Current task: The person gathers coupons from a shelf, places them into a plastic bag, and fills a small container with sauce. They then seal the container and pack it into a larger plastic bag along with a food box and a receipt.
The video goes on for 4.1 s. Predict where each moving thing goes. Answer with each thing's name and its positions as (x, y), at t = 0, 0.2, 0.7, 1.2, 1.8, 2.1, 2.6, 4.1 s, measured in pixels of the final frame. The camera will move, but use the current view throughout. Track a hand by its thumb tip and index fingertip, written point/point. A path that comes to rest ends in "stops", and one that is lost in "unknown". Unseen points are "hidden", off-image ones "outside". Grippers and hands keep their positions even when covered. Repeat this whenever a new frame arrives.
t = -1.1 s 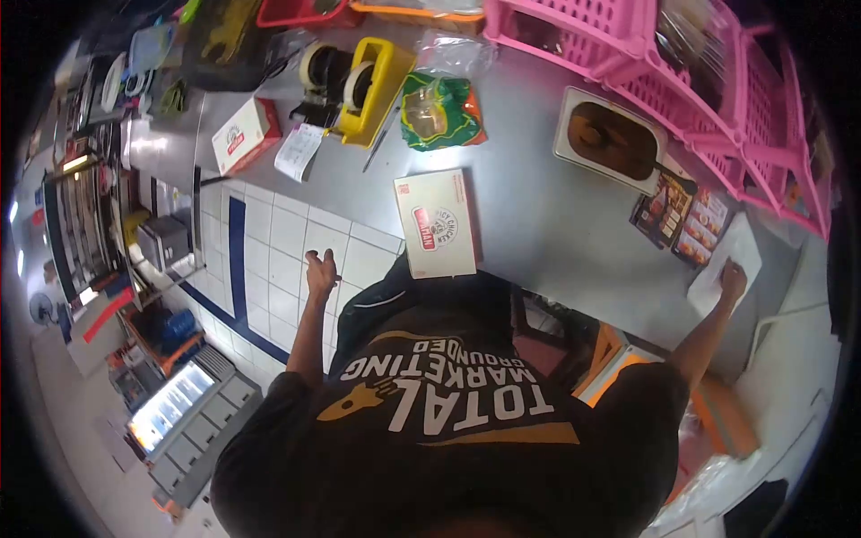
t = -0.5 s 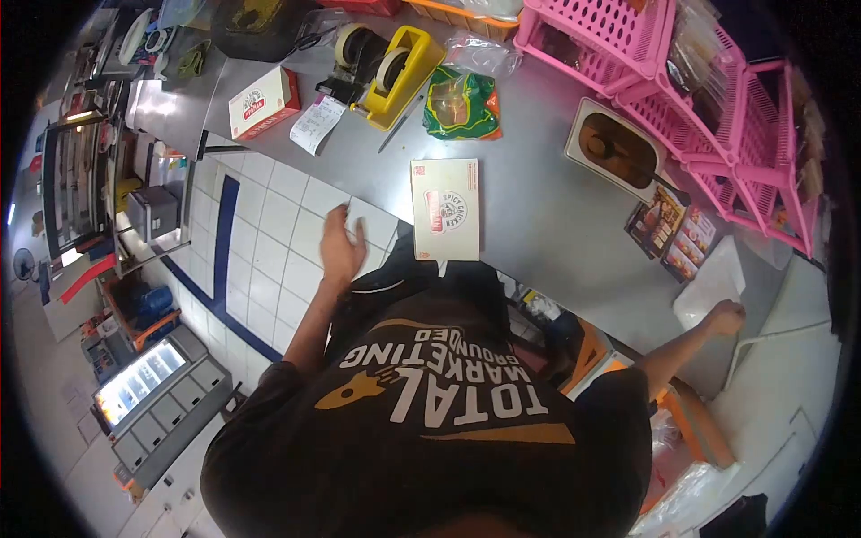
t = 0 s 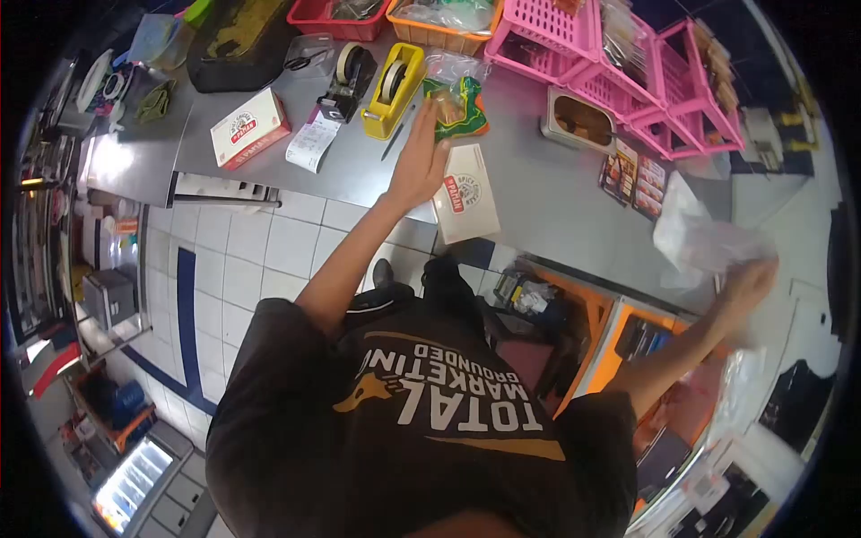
clear plastic bag: (713, 246) (596, 296) (463, 309) (381, 305) (350, 301) (372, 290) (377, 295) (471, 313)
left hand: (453, 148)/(438, 108) (442, 230)/(443, 181) (376, 288)/(393, 291) (374, 301)/(374, 307) (363, 305)/(357, 309) (323, 279)/(317, 286) (349, 287)/(340, 291) (474, 211)/(431, 162)
right hand: (764, 259)/(757, 255) (723, 300)/(702, 265) (607, 285)/(596, 288) (440, 304)/(447, 296) (371, 295)/(380, 296) (426, 295)/(433, 298) (407, 301)/(406, 275) (532, 341)/(535, 336)

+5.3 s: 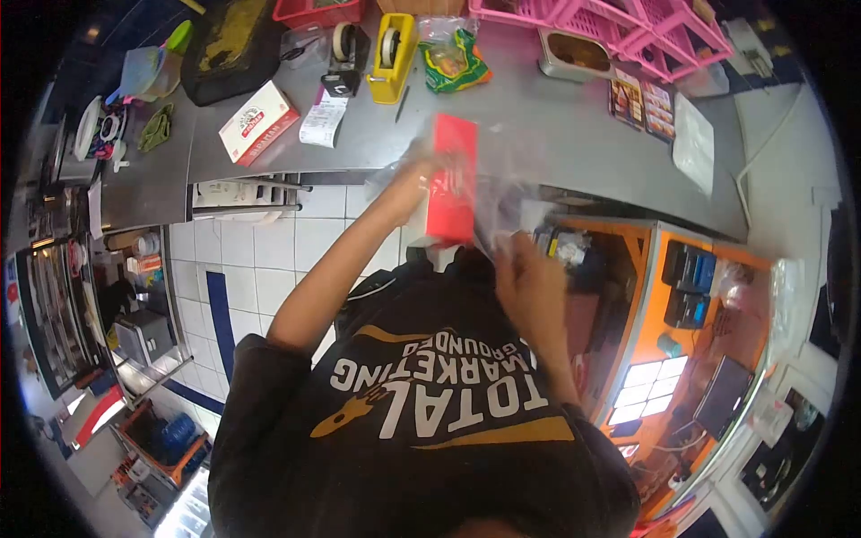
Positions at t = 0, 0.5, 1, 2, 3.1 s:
clear plastic bag: (491, 188) (428, 126) (426, 156) (404, 77) (457, 58)
white and red food box: (452, 179) (446, 98) (440, 149) (470, 152) (470, 152)
white and red food box: (258, 122) (258, 122) (258, 122) (261, 113) (440, 102)
left hand: (462, 171)/(464, 164) (456, 69)/(432, 71) (480, 147)/(470, 98) (262, 136)/(247, 92) (441, 132)/(427, 76)
right hand: (502, 252)/(509, 257) (447, 254)/(438, 259) (471, 92)/(477, 82) (515, 19)/(517, 34) (521, 23)/(519, 40)

